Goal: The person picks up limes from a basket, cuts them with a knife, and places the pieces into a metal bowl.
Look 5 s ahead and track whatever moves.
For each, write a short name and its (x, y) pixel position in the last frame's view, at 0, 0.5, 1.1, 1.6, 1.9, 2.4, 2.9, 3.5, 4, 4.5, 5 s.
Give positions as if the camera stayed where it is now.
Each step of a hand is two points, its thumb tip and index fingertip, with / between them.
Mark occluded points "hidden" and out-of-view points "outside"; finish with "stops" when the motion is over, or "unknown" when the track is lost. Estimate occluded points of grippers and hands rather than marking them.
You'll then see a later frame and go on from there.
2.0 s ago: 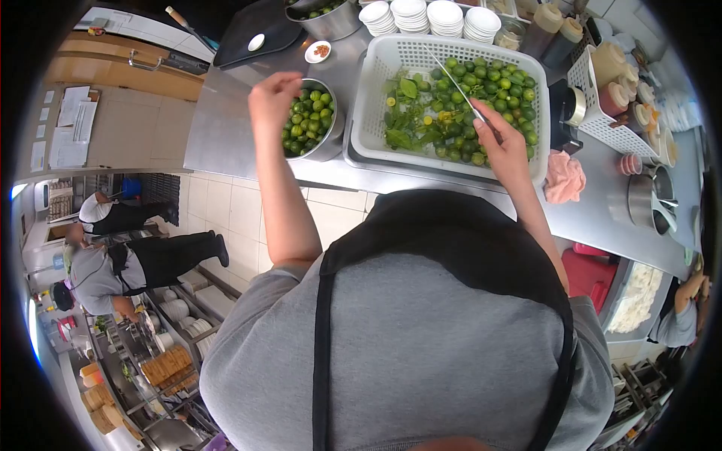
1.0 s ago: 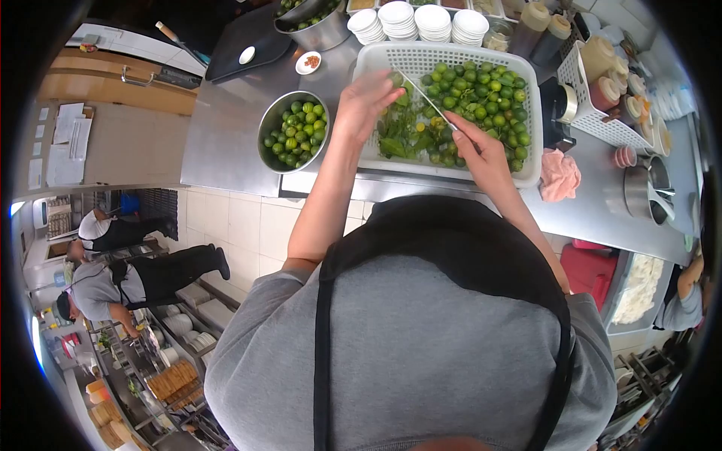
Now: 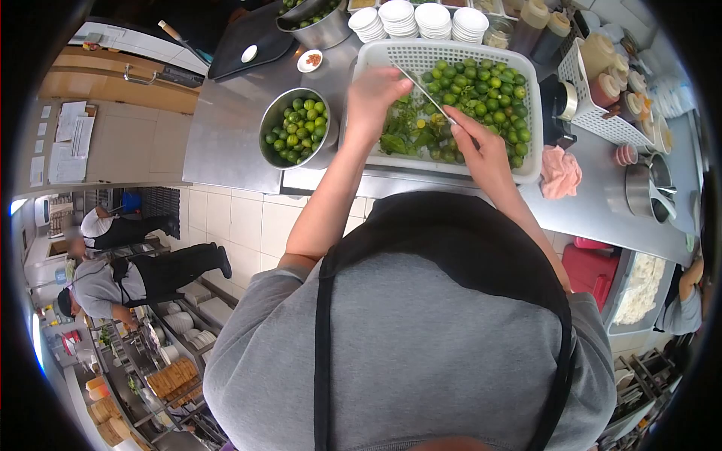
kitchen knife: (433, 103) (450, 107) (459, 103) (428, 103) (428, 104) (426, 104) (430, 104) (470, 92) (456, 99) (434, 106) (434, 107)
small green lime: (403, 78) (303, 93) hidden hidden hidden hidden hidden hidden hidden hidden hidden
green lime with leaf: hidden hidden hidden (386, 67) (390, 75) (384, 74) (401, 81) hidden hidden hidden hidden
left hand: (402, 81)/(398, 71) (306, 91)/(299, 83) (392, 90)/(390, 85) (385, 78)/(384, 67) (382, 78)/(384, 69) (381, 73)/(380, 64) (393, 79)/(393, 70) (420, 107)/(411, 101) (390, 76)/(393, 65) (394, 72)/(395, 63) (393, 68)/(390, 60)
right hand: (454, 127)/(448, 109) (464, 126)/(460, 109) (474, 125)/(471, 108) (451, 130)/(446, 111) (447, 129)/(442, 113) (448, 131)/(441, 108) (449, 126)/(444, 107) (483, 119)/(479, 103) (468, 124)/(463, 106) (458, 133)/(452, 112) (457, 134)/(452, 115)

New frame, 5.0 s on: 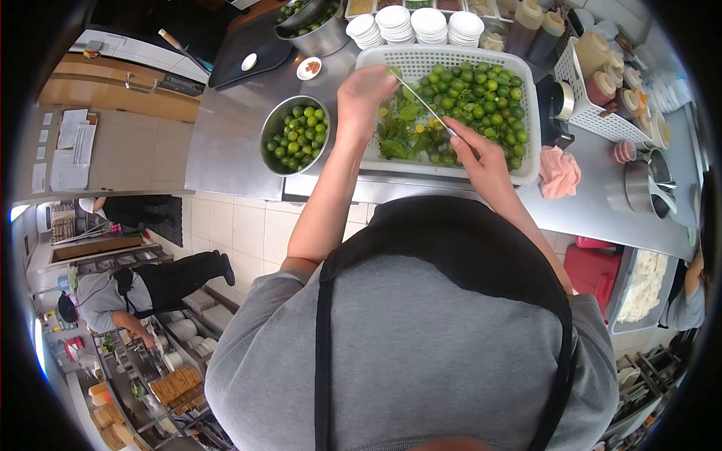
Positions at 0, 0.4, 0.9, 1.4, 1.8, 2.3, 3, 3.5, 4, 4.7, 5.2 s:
kitchen knife: (431, 112) (433, 112) (454, 102) (461, 100) (428, 110) (444, 104) (427, 109) (450, 101) (459, 93) (437, 106) (451, 104)
small green lime: hidden hidden hidden (406, 73) (387, 80) (429, 103) (397, 88) hidden hidden hidden hidden
left hand: (390, 75)/(387, 66) (386, 80)/(388, 72) (381, 90)/(379, 83) (400, 74)/(403, 65) (382, 77)/(383, 68) (423, 102)/(424, 91) (392, 82)/(393, 76) (349, 98)/(340, 86) (417, 93)/(411, 86) (394, 82)/(396, 73) (408, 83)/(410, 72)
right hand: (454, 138)/(449, 119) (452, 132)/(446, 114) (466, 124)/(464, 106) (473, 126)/(471, 108) (453, 136)/(445, 119) (460, 126)/(456, 110) (450, 130)/(443, 113) (466, 125)/(461, 109) (475, 122)/(468, 104) (458, 130)/(452, 113) (465, 126)/(460, 110)

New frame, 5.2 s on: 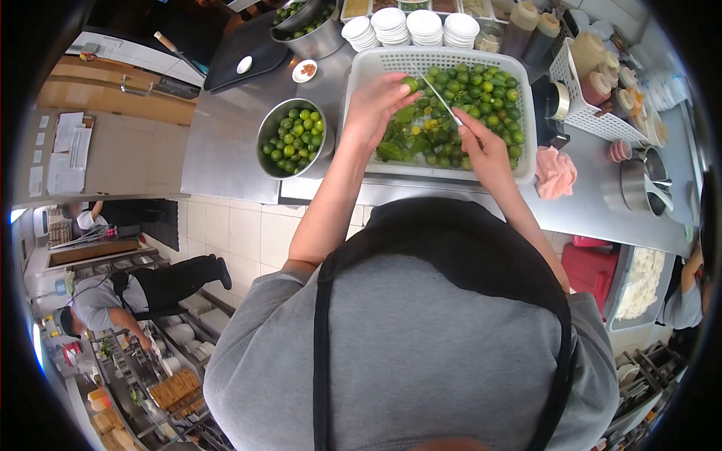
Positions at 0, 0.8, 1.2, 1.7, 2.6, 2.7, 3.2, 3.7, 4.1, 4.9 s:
kitchen knife: (447, 106) (428, 110) (454, 98) (466, 96) (444, 104) (431, 106) (430, 106) (477, 73) (465, 100) (431, 107)
small green lime: (411, 85) (388, 80) hidden hidden hidden hidden hidden hidden hidden hidden
small green lime: hidden hidden hidden (420, 84) (414, 83) (396, 76) (398, 83) hidden hidden hidden
left hand: (404, 85)/(407, 74) (373, 78)/(378, 71) (311, 101)/(305, 96) (416, 88)/(415, 80) (410, 86)/(410, 76) (393, 73)/(391, 65) (387, 78)/(391, 72) (328, 102)/(322, 94) (423, 81)/(421, 73) (388, 82)/(390, 73)
right hand: (461, 128)/(457, 111) (451, 132)/(444, 114) (469, 122)/(465, 105) (480, 123)/(477, 105) (463, 126)/(458, 108) (458, 133)/(451, 114) (454, 129)/(447, 110) (485, 122)/(484, 96) (479, 125)/(471, 108) (450, 131)/(443, 114)

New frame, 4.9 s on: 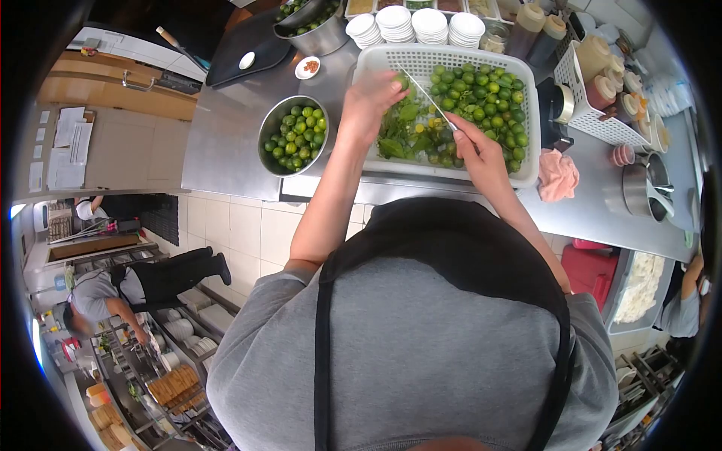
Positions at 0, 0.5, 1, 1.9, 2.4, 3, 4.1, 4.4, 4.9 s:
kitchen knife: (437, 107) (451, 111) (436, 107) (430, 104) (474, 92) (470, 100) (434, 112) (438, 110) (460, 114)
small green lime: hidden hidden hidden hidden hidden (421, 86) (392, 74) (414, 88) (301, 102)
left hand: (393, 81)/(395, 72) (398, 73)/(397, 62) (390, 70)/(390, 62) (393, 74)/(399, 70) (336, 102)/(328, 87) (424, 85)/(426, 75) (392, 77)/(388, 66) (408, 84)/(407, 77) (305, 102)/(295, 88)
right hand: (455, 132)/(448, 115) (467, 130)/(462, 107) (458, 136)/(451, 118) (456, 129)/(450, 108) (488, 120)/(485, 103) (484, 125)/(481, 107) (458, 140)/(452, 121) (460, 134)/(454, 115) (475, 132)/(473, 114)

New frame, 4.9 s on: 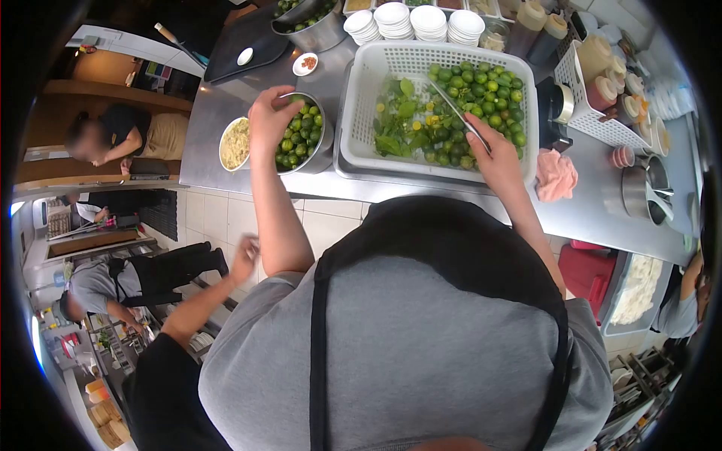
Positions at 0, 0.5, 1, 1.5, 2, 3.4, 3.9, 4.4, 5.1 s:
kitchen knife: (457, 113) (480, 99) (448, 98) (429, 106) (449, 103) (462, 97) (454, 97) (430, 105) (430, 107)
small green lime: hidden hidden (396, 72) (390, 71) (438, 117) hidden hidden hidden hidden
left hand: (301, 100)/(291, 86) (441, 98)/(426, 98) (392, 74)/(395, 61) (385, 71)/(387, 59) (430, 114)/(430, 99) (419, 78)/(414, 76) (395, 69)/(398, 62) (384, 68)/(385, 61) (394, 76)/(392, 67)
right hand: (471, 132)/(470, 113) (489, 121)/(489, 102) (466, 123)/(460, 105) (456, 135)/(448, 117) (462, 123)/(458, 105) (477, 125)/(475, 110) (472, 125)/(468, 108) (457, 134)/(451, 116) (453, 134)/(448, 117)

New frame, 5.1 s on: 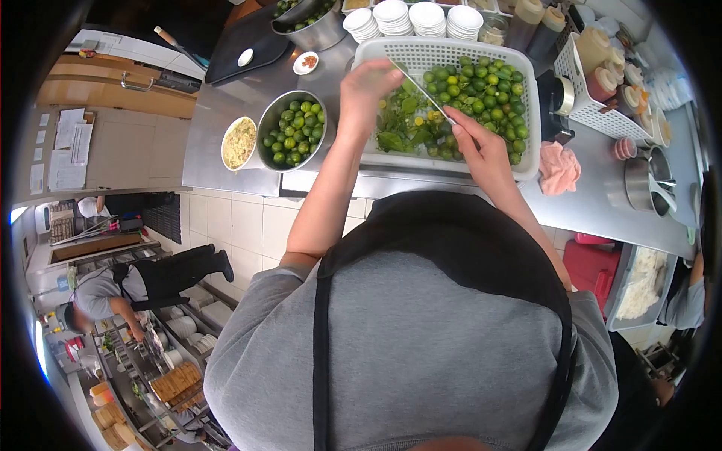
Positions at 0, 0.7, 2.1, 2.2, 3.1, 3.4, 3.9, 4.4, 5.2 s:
kitchen knife: (431, 99) (466, 85) (450, 98) (449, 96) (426, 103) (431, 98) (461, 97) (469, 94) (448, 101)
small green lime: hidden hidden (385, 68) (385, 68) (385, 64) (401, 76) (305, 95) hidden hidden
left hand: (395, 70)/(392, 62) (302, 86)/(296, 73) (374, 66)/(376, 60) (375, 65)/(377, 59) (381, 66)/(379, 55) (398, 77)/(397, 68) (308, 94)/(304, 84) (434, 90)/(430, 82) (398, 75)/(398, 66)
right hand: (455, 125)/(450, 109) (481, 111)/(478, 94) (464, 126)/(459, 111) (467, 124)/(461, 106) (456, 132)/(448, 112) (456, 125)/(449, 107) (476, 118)/(472, 102) (484, 118)/(480, 102) (465, 123)/(461, 107)

